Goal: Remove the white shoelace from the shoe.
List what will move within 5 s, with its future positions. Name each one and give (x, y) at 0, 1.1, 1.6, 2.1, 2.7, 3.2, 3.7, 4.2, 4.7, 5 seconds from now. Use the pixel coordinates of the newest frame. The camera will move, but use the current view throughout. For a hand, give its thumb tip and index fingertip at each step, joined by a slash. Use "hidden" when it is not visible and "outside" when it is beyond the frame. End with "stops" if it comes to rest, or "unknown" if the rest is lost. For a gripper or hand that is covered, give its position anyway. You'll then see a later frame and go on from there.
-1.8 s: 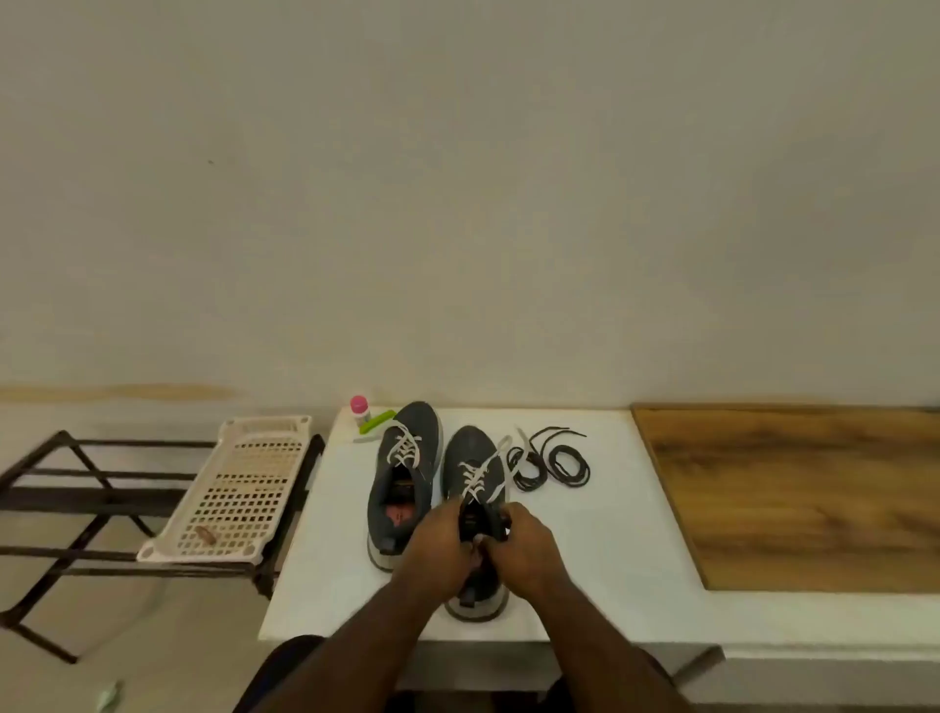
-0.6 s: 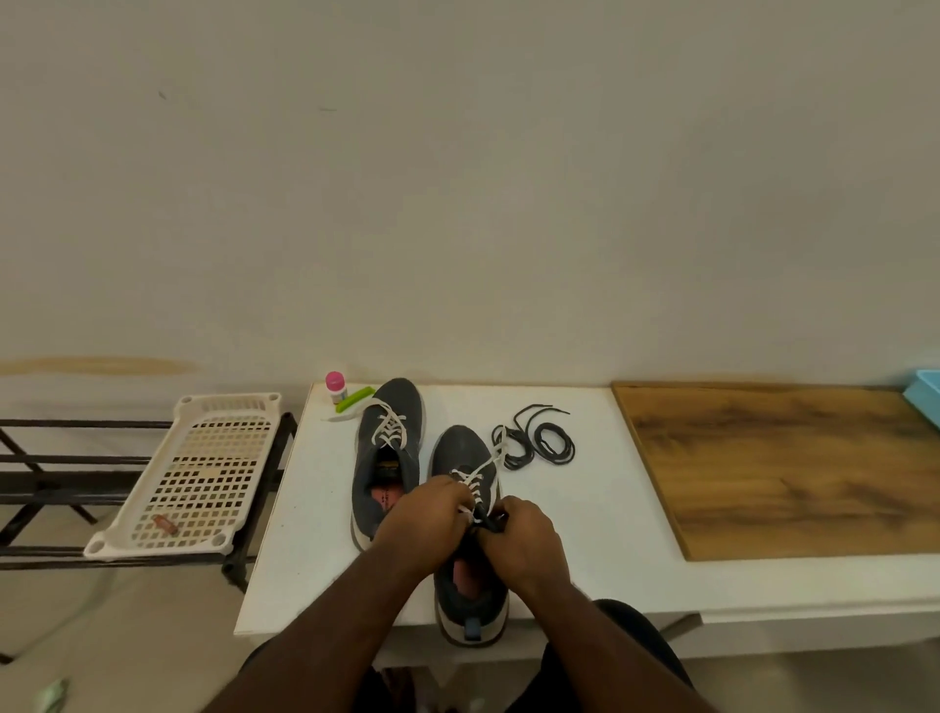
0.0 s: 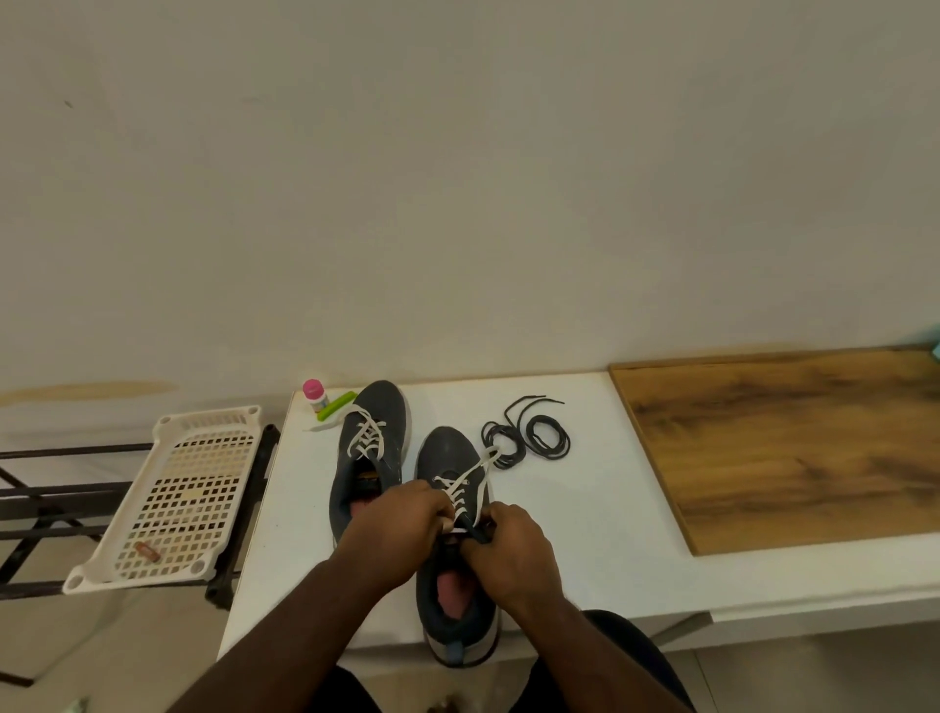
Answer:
dark grey sneaker: (454, 547) (454, 563) (455, 564) (454, 566) (454, 572) stops
white shoelace: (458, 490) (456, 512) (443, 514) (447, 510) (449, 519) (448, 526) (458, 522) (446, 524) (472, 525) (452, 526)
left hand: (449, 510)/(456, 510) (444, 536)/(446, 508) (399, 506)/(405, 472) (441, 547)/(428, 541) (433, 555)/(426, 564) (435, 559)/(426, 570) (435, 560)/(423, 570) (437, 563)/(426, 574) (431, 567)/(415, 575) (446, 552)/(433, 539)
right hand: (464, 531)/(474, 522) (462, 550)/(471, 542) (464, 558)/(467, 527) (465, 522)/(460, 524) (470, 522)/(464, 515) (468, 528)/(461, 500) (490, 532)/(480, 497) (469, 535)/(468, 516) (571, 501)/(576, 502) (457, 573)/(465, 553)

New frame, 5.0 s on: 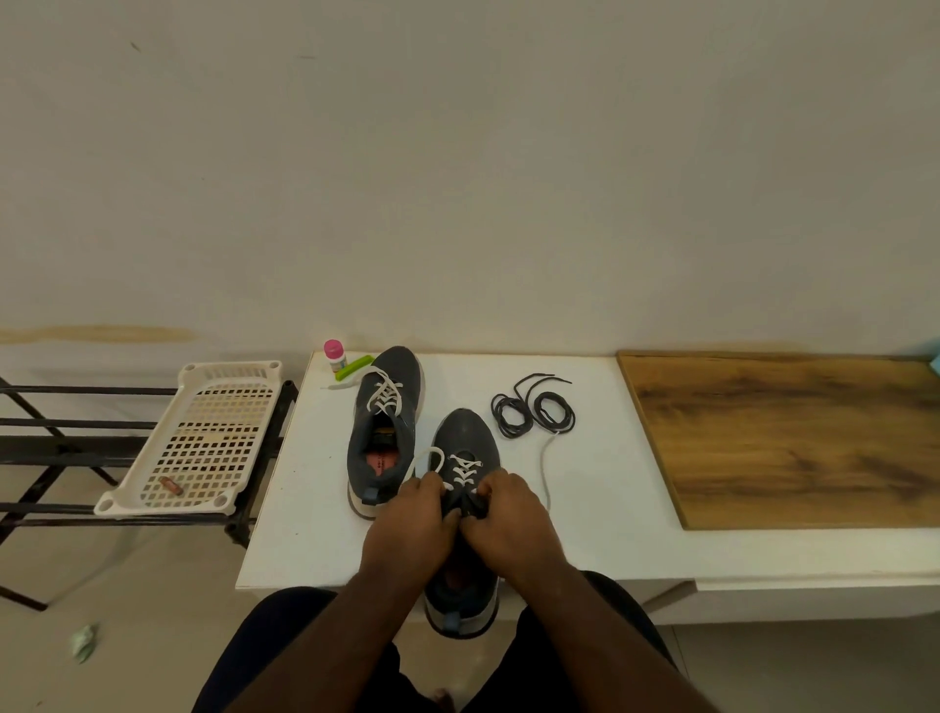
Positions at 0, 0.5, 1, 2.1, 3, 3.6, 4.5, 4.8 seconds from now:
white shoelace: (466, 472) (466, 472) (484, 488) (459, 476) (457, 477) (440, 471) (442, 472) (431, 470)
left hand: (457, 501)/(444, 489) (431, 499)/(425, 506) (473, 490)/(474, 474) (435, 459)/(427, 448) (441, 471)/(442, 462) (451, 499)/(431, 494) (437, 488)/(427, 508) (439, 489)/(431, 506)
right hand: (466, 519)/(475, 503) (505, 495)/(512, 496) (485, 503)/(496, 499) (480, 505)/(487, 497) (476, 505)/(485, 497) (470, 474)/(462, 478) (492, 464)/(490, 467) (449, 494)/(450, 483)

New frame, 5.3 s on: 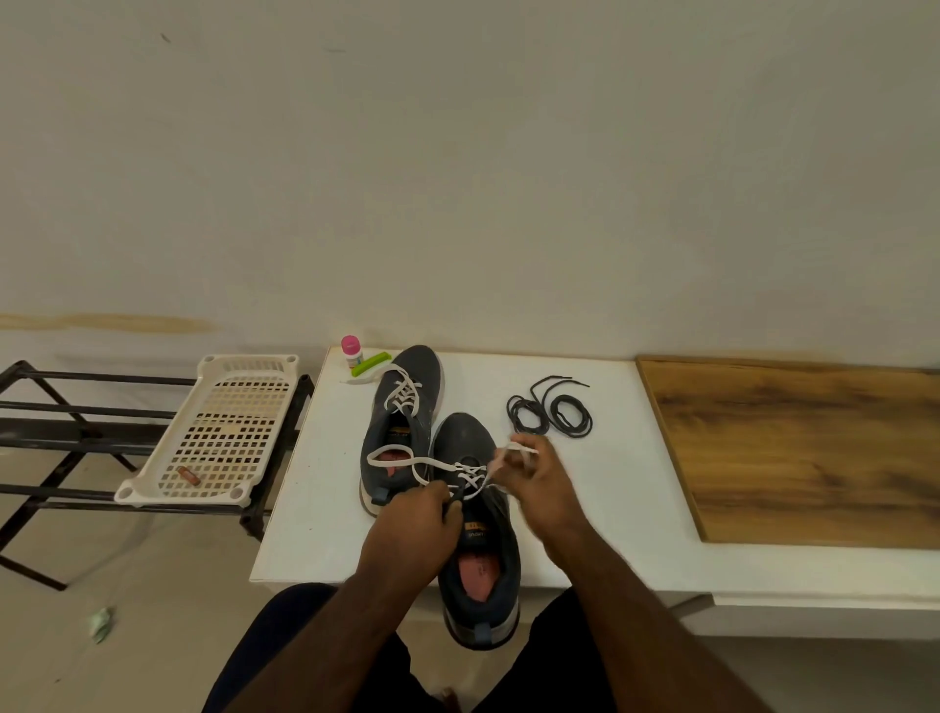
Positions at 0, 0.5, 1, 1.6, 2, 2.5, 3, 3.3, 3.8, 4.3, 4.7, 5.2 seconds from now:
white shoelace: (466, 473) (463, 476) (468, 479) (473, 480) (488, 480) (474, 480) (476, 479) (461, 475) (444, 468) (437, 465) (447, 469) (425, 458)
left hand: (457, 493)/(449, 509) (457, 496)/(447, 513) (457, 498)/(444, 508) (450, 496)/(466, 462) (478, 472)/(481, 469) (463, 465)/(460, 458) (468, 474)/(460, 472) (436, 457)/(445, 445) (412, 439)/(409, 423) (397, 439)/(395, 413) (419, 451)/(423, 432) (464, 501)/(447, 493)
right hand: (489, 474)/(489, 459) (498, 478)/(487, 473) (544, 477)/(549, 468) (509, 492)/(516, 498) (506, 494)/(513, 500) (497, 495)/(503, 498) (494, 495)/(500, 495) (493, 498)/(497, 494) (490, 498)/(496, 491) (491, 498)/(496, 491) (490, 498)/(496, 489) (480, 480)/(474, 485)

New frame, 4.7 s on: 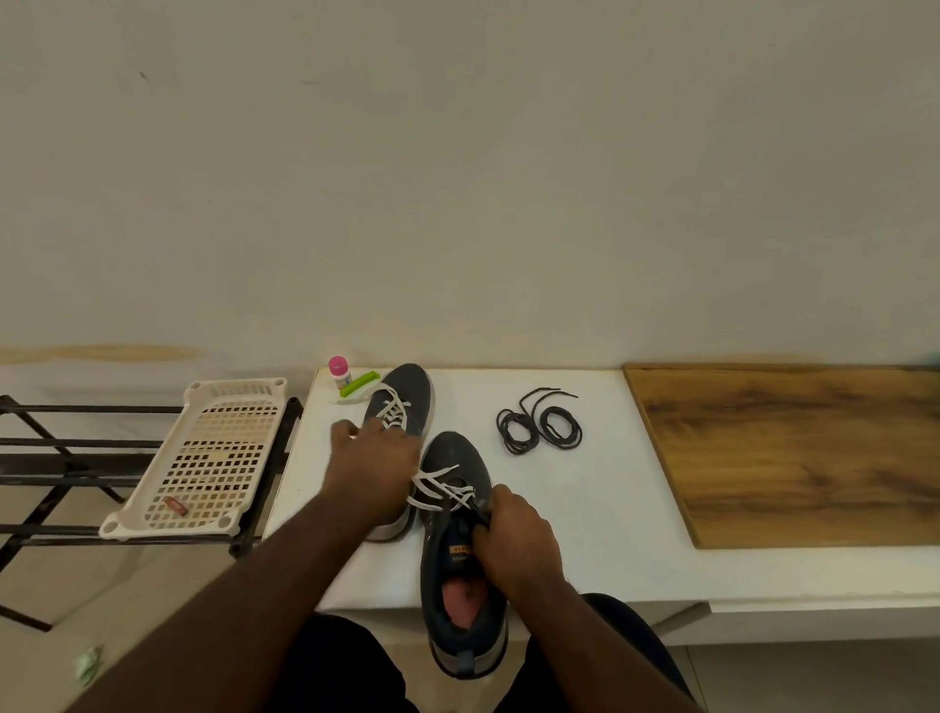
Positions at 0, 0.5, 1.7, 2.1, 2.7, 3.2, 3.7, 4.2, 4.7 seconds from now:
dark grey sneaker: (460, 553) (462, 554) (463, 561) (465, 561) (469, 560) (478, 561) (467, 560) stops
white shoelace: (436, 488) (415, 477) (421, 479) (415, 477) (462, 496) (473, 492) (459, 494) (463, 497) (467, 501)
left hand: (408, 471)/(411, 451) (455, 520)/(438, 512) (440, 518)/(433, 529) (443, 520)/(436, 528) (453, 496)/(450, 495) (450, 474)/(453, 478) (425, 469)/(430, 462) (453, 482)/(448, 470) (462, 490)/(455, 481)
right hand: (481, 515)/(487, 506) (471, 498)/(464, 503) (471, 492)/(479, 492) (462, 510)/(465, 496) (493, 516)/(504, 500) (512, 507)/(514, 511) (495, 503)/(497, 508) (489, 504)/(492, 507) (486, 505)/(490, 507)

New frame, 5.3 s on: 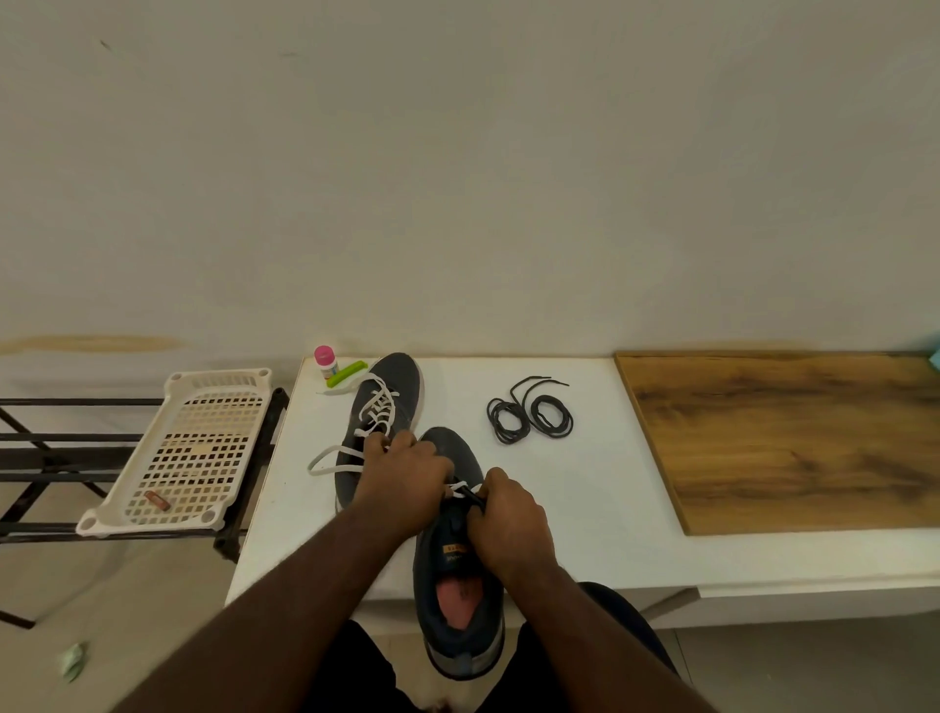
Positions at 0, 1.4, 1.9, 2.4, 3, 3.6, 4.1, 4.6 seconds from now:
white shoelace: (455, 490) (427, 475) (396, 465) (399, 470) (393, 462) (405, 466) (425, 476) (429, 477)
left hand: (444, 478)/(444, 467) (409, 462)/(411, 440) (446, 513)/(426, 503) (430, 503)/(422, 512) (434, 503)/(426, 509) (431, 505)/(423, 508) (429, 506)/(421, 511) (482, 540)/(473, 507)
right hand: (478, 498)/(481, 498) (487, 496)/(490, 497) (457, 490)/(447, 494) (459, 489)/(455, 475) (446, 491)/(447, 478) (477, 474)/(483, 471) (487, 465)/(495, 468) (494, 478)/(485, 486)

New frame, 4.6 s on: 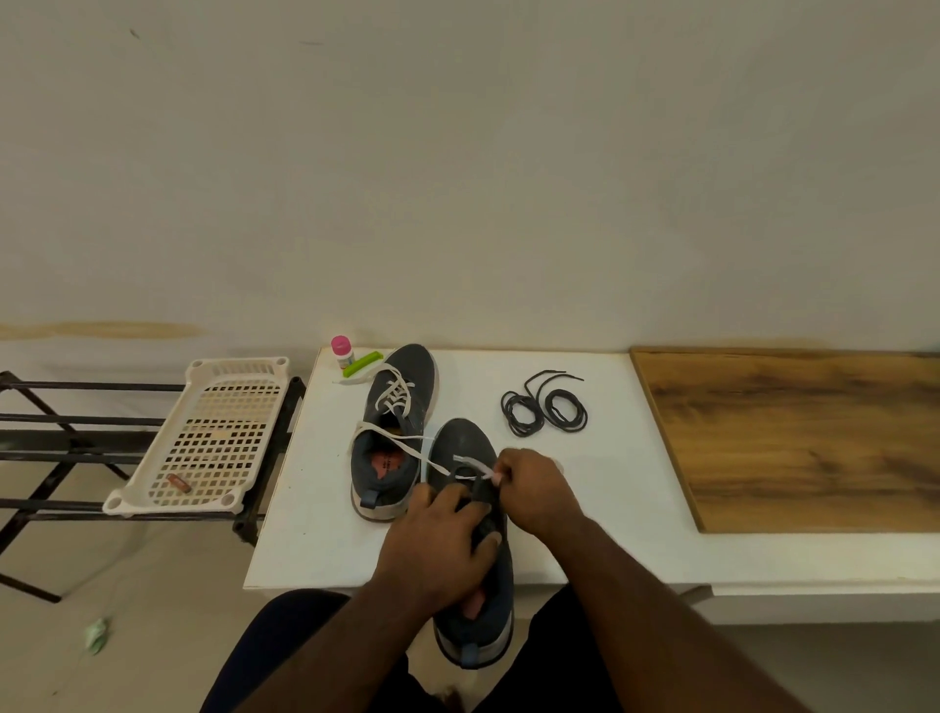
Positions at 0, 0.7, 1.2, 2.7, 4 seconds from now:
dark grey sneaker: (470, 541) (472, 541) (471, 521) stops
white shoelace: (444, 468) (477, 479) (516, 472) (466, 472) (499, 451)
left hand: (496, 530)/(487, 498) (488, 530)/(483, 501) (485, 505)/(475, 485) (440, 404)/(451, 416) (468, 391)/(479, 407)
right hand: (508, 470)/(499, 477) (499, 477)/(498, 481) (526, 455)/(524, 438) (483, 444)/(465, 461) (497, 410)/(475, 436)

